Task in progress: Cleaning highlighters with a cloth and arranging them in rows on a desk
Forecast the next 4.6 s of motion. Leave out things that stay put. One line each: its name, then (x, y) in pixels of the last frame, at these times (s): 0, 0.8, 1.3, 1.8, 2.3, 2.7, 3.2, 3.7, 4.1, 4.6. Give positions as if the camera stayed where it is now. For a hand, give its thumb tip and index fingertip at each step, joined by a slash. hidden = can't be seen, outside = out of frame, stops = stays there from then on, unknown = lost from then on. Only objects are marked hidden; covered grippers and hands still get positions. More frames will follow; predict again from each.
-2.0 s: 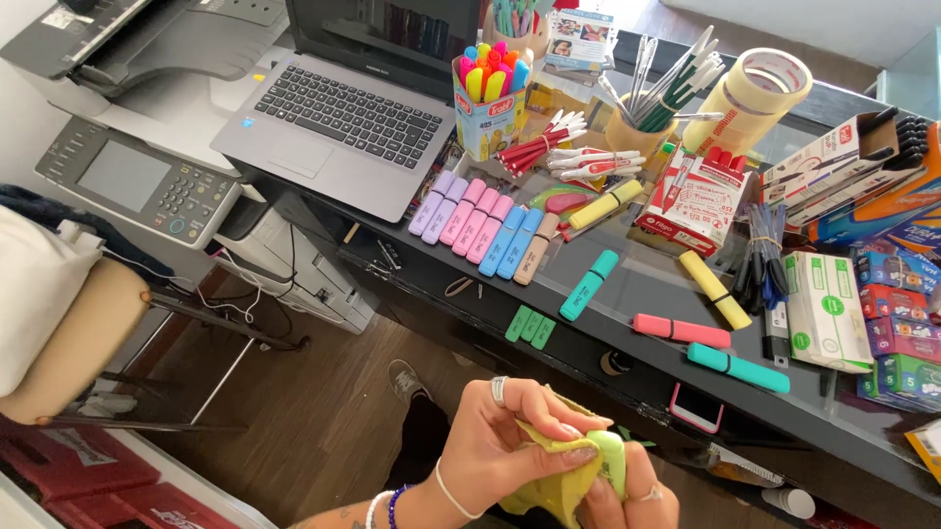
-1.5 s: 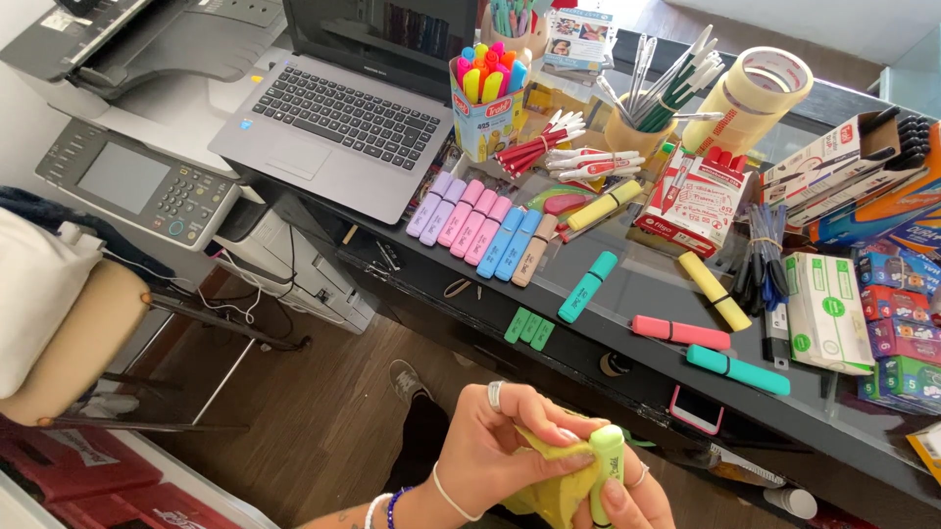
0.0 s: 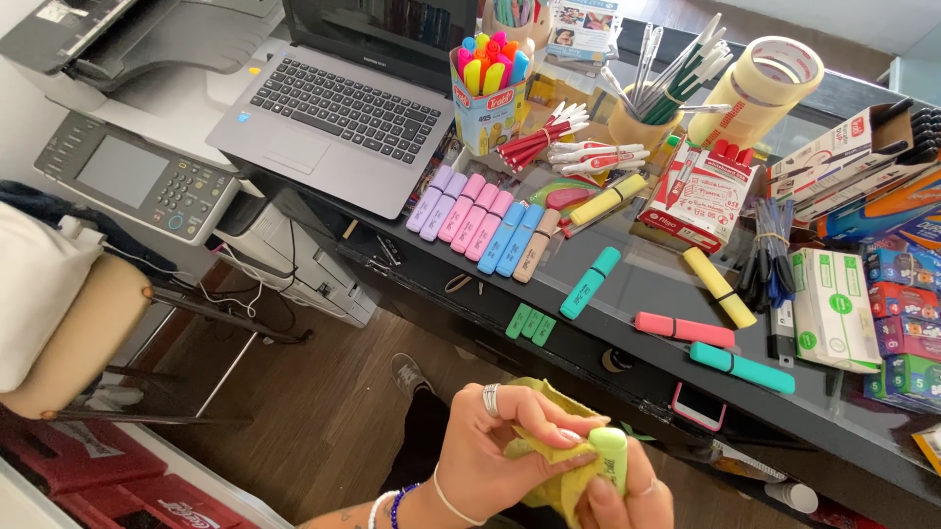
yellow cleaning cloth: (556, 456) (550, 469) (544, 463) (542, 446) (554, 436) (543, 460) (544, 424) (572, 428) (634, 436) outside
light green highlighter: (609, 464) (602, 461) (593, 472) (593, 464) (591, 461) (586, 454) (564, 444) (600, 461) (670, 513) outside
left hand: (590, 457)/(556, 454) (586, 455)/(556, 451) (571, 438)/(547, 431) (578, 440)/(600, 419) (580, 447)/(611, 420) (577, 438)/(586, 417) (569, 436)/(583, 423) (585, 425)/(595, 424) (640, 475)/(644, 469) outside
right hand: (592, 482)/(579, 456) (584, 470)/(583, 480) (600, 461)/(574, 413) (581, 484)/(576, 423) (577, 479)/(584, 410) (573, 474)/(574, 423) (553, 472)/(541, 413) (596, 462)/(580, 469) outside/(743, 508) (811, 487)/(809, 488)

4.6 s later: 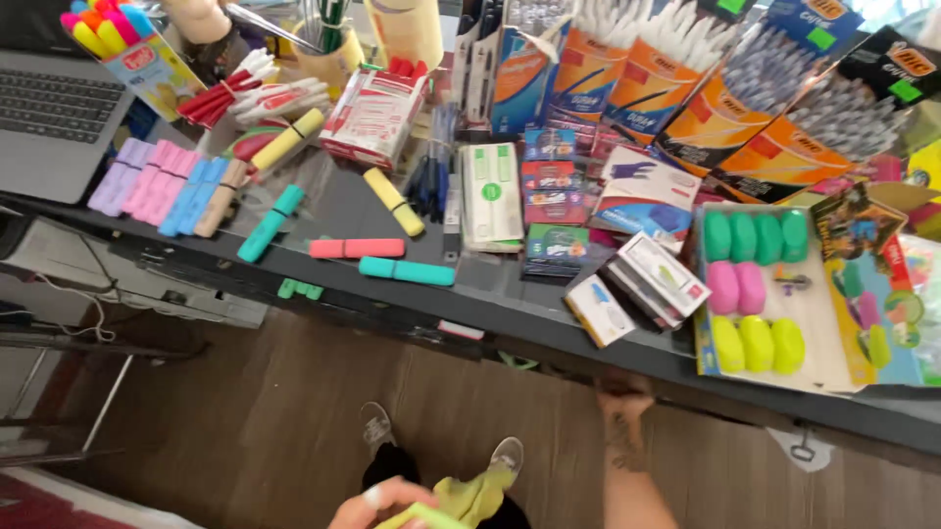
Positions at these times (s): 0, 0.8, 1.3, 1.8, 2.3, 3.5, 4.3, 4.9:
yellow cleaning cloth: (468, 500) (500, 488) (544, 503) (484, 447) (372, 415) (435, 428) (446, 437) (438, 432)
light green highlighter: (426, 520) outside outside (440, 446) (390, 401) (417, 424) (433, 433) (430, 430)
black cash drawer: (617, 385) (609, 426) (631, 437) (621, 439) (612, 467) stops
left hand: (412, 509)/(438, 505) (482, 518)/(497, 504) outside/(559, 520) (393, 439)/(411, 414) (334, 403)/(349, 376) (364, 421)/(378, 395) (379, 429)/(396, 402) (376, 425)/(394, 400)
right hand: (633, 376)/(629, 377) (648, 523)/(608, 516) (627, 492)/(626, 499) (596, 524)/(597, 489) outside (744, 511)/(735, 499) (704, 479)/(700, 475) (770, 490)/(775, 487)

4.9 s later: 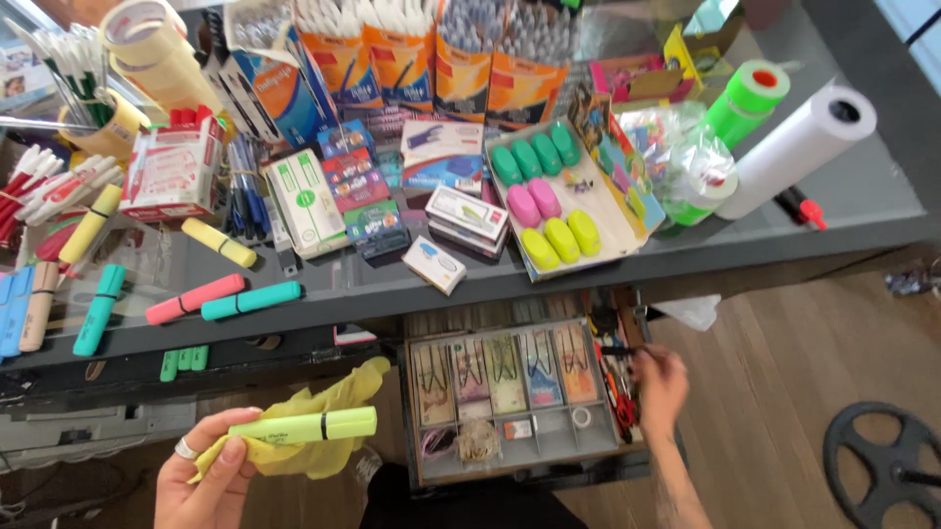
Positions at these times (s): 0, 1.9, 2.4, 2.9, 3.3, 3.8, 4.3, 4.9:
yellow cleaning cloth: (312, 426) (288, 403) (136, 497) (62, 523) outside outside outside (66, 441)
light green highlighter: (303, 428) (235, 426) (118, 486) outside outside outside outside outside
black cash drawer: (532, 394) (532, 394) (471, 382) (390, 367) hidden hidden hidden hidden
left hand: (238, 444)/(256, 416) (196, 452)/(211, 432) (130, 506)/(143, 482) (63, 521)/(54, 499) outside outside outside (83, 447)/(93, 427)

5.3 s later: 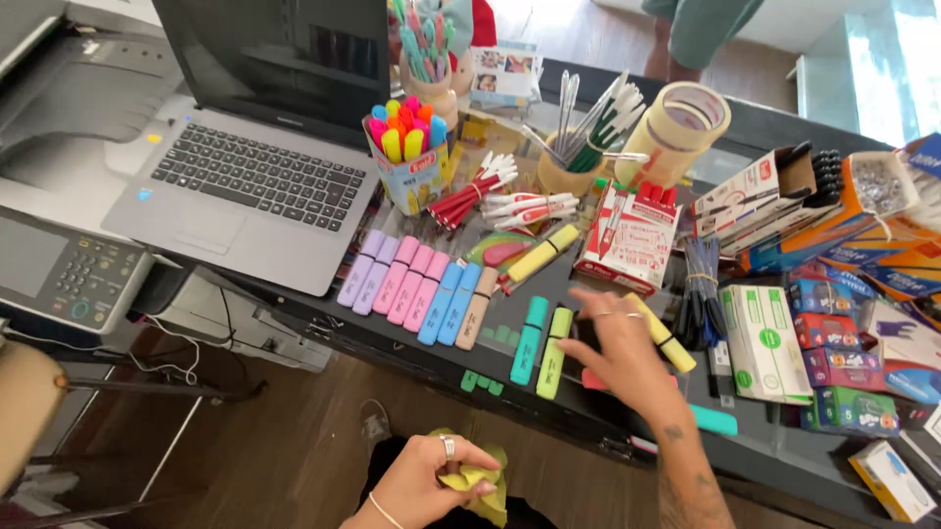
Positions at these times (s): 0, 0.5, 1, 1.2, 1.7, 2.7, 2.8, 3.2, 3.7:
yellow cleaning cloth: (476, 478) (479, 451) (448, 452) (461, 442) (524, 452) (509, 502) (511, 497) (532, 520) (516, 527)
teal highlighter: (529, 339) (530, 339) (537, 372) (541, 420) (542, 468) (595, 436) (593, 438) (549, 462) (553, 456)
left hand: (495, 487)/(498, 468) (483, 476)/(487, 441) (446, 452)/(454, 436) (460, 458)/(476, 447) (526, 474)/(507, 449) (491, 453)/(539, 464) (491, 454)/(540, 456) (533, 479)/(544, 502) (522, 459)/(542, 493)
right hand: (562, 343)/(569, 298) (523, 347)/(538, 315) (521, 348)/(512, 342) (532, 394)/(528, 353) (545, 449)/(547, 415) (630, 395)/(613, 385) (624, 403)/(610, 387) (558, 449)/(556, 402) (584, 434)/(568, 424)

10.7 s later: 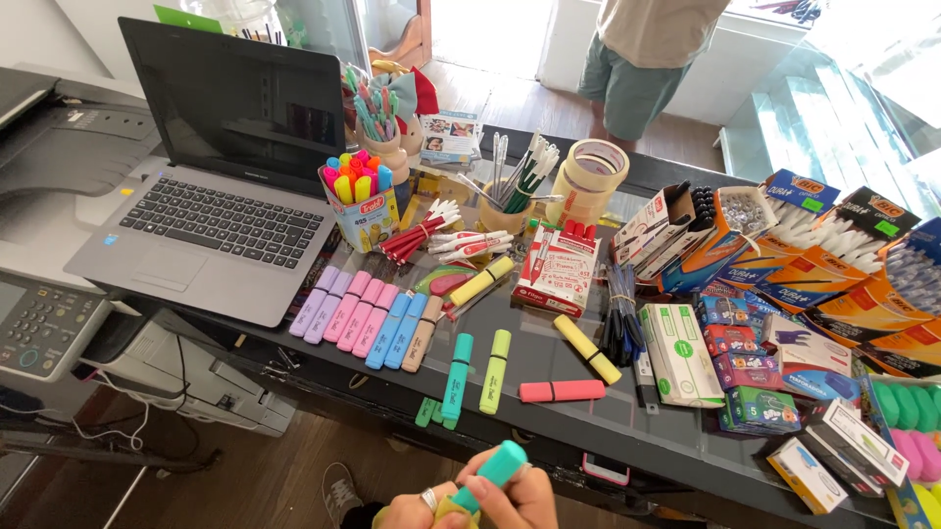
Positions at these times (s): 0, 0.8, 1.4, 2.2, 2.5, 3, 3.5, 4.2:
yellow cleaning cloth: (438, 514) (444, 521) (436, 528) (434, 453) (422, 491) (400, 507) (425, 477) (434, 499)
teal highlighter: (487, 478) (497, 463) (486, 460) (470, 364) stops
coral pink highlighter: (562, 391) (562, 391) (562, 391) (562, 391) (564, 390) (555, 464) (442, 453) (438, 467)
left hand: (467, 507)/(475, 512) (481, 506)/(471, 503) (459, 514)/outside (444, 396)/(424, 434) (427, 436)/(431, 485) (395, 465)/(418, 483) (426, 448)/(464, 429) (438, 491)/(472, 460)
right hand: (468, 475)/(460, 486) (510, 440)/(488, 453) (483, 441)/(469, 460) (611, 418)/(618, 400) (523, 431)/(536, 381) (580, 439)/(559, 429) (457, 442)/(465, 398) (444, 481)/(439, 450)

